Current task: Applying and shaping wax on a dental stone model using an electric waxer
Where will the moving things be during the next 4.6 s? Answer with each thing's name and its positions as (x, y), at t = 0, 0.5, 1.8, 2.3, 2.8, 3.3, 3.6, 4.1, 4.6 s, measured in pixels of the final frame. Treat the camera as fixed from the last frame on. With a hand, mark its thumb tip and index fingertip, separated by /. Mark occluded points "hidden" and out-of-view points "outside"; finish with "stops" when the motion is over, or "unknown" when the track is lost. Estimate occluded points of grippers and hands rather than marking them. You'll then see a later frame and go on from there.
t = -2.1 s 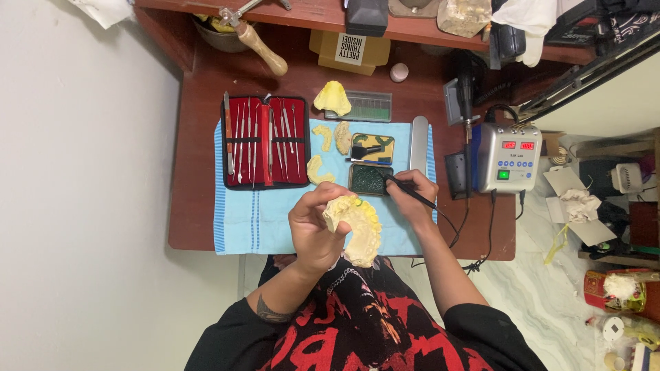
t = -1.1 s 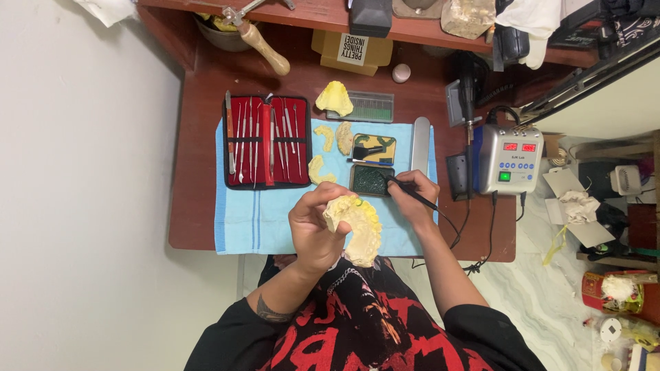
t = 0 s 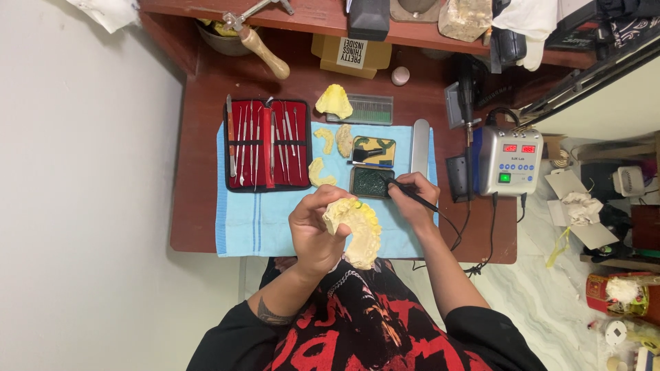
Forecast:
cream and yellow dental stone model: (359, 228) (360, 228) (372, 243) (385, 269) stops
black electric wax pen: (414, 195) (414, 196) (499, 250) (497, 280) (495, 285) (492, 283) stops
left hand: (347, 229)/(337, 194) (348, 229)/(338, 194) (360, 246)/(349, 208) (371, 268)/(359, 222) (373, 278)/(357, 231) stops
right hand: (392, 184)/(398, 183) (392, 183)/(397, 183) (464, 232)/(484, 225) (455, 272)/(478, 254) (449, 279)/(467, 258) (441, 275)/(459, 257) stops

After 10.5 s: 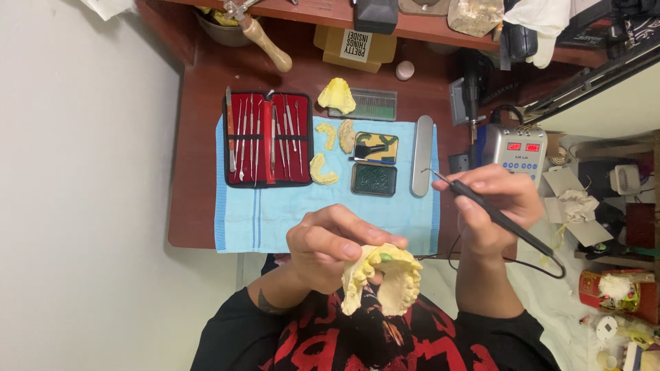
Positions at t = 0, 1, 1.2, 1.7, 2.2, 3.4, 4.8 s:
cream and yellow dental stone model: (388, 274) (371, 245) (364, 254) (337, 224) (342, 224) (350, 229) (348, 230)
black electric wax pen: (493, 212) (420, 189) stops
left hand: (380, 281)/(358, 255) (368, 254)/(342, 231) (355, 260)/(336, 216) (319, 220)/(323, 177) (328, 220)/(330, 174) (336, 224)/(336, 178) (334, 223)/(335, 178)
right hand: (461, 197)/(477, 190) (398, 180)/(406, 176) (398, 180)/(406, 176) (397, 180)/(404, 175) stops

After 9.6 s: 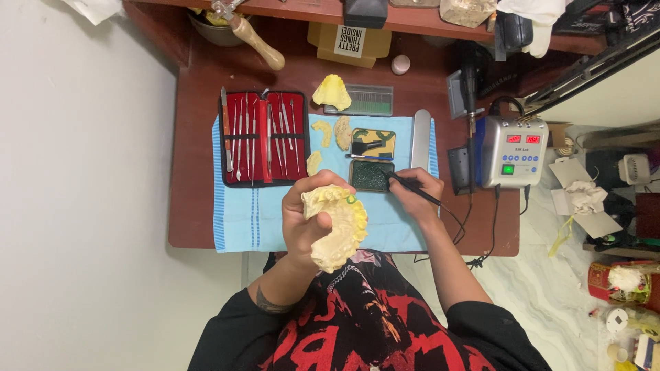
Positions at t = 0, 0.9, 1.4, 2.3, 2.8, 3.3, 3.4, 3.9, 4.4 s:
cream and yellow dental stone model: (340, 226) (340, 227) (340, 226) (343, 230) (354, 280) (361, 285) (364, 287) (370, 287) (368, 282)
black electric wax pen: (414, 189) (414, 188) (414, 189) (447, 194) (501, 274) (503, 292) (503, 294) (501, 289) (498, 282)
left hand: (325, 221)/(327, 175) (325, 221)/(327, 175) (326, 221)/(326, 174) (329, 224)/(329, 179) (348, 266)/(367, 226) (347, 278)/(346, 234) (351, 283)/(342, 238) (358, 287)/(344, 245) (358, 279)/(344, 236)
right hand: (392, 179)/(398, 175) (392, 178)/(398, 176) (392, 179)/(398, 175) (414, 175)/(427, 175) (457, 275)/(462, 257) (456, 288)/(467, 267) (454, 289)/(466, 270) (451, 282)/(465, 261) (445, 275)/(461, 256)

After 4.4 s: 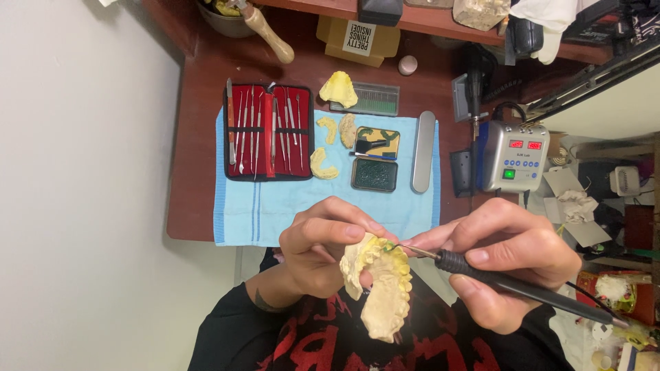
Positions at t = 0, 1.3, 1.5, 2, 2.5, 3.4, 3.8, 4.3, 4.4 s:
cream and yellow dental stone model: (384, 281) (376, 269) (369, 264) (359, 262) stops
black electric wax pen: (516, 285) (502, 271) (499, 266) (498, 267) (501, 265) stops
left hand: (373, 279)/(362, 235) (363, 261)/(357, 220) (356, 252)/(362, 208) (352, 244)/(367, 203) (352, 241)/(369, 203) (351, 246)/(367, 204) stops
right hand: (460, 277)/(479, 258) (449, 264)/(470, 246) (461, 261)/(471, 243) (453, 262)/(466, 247) (451, 258)/(464, 243) stops

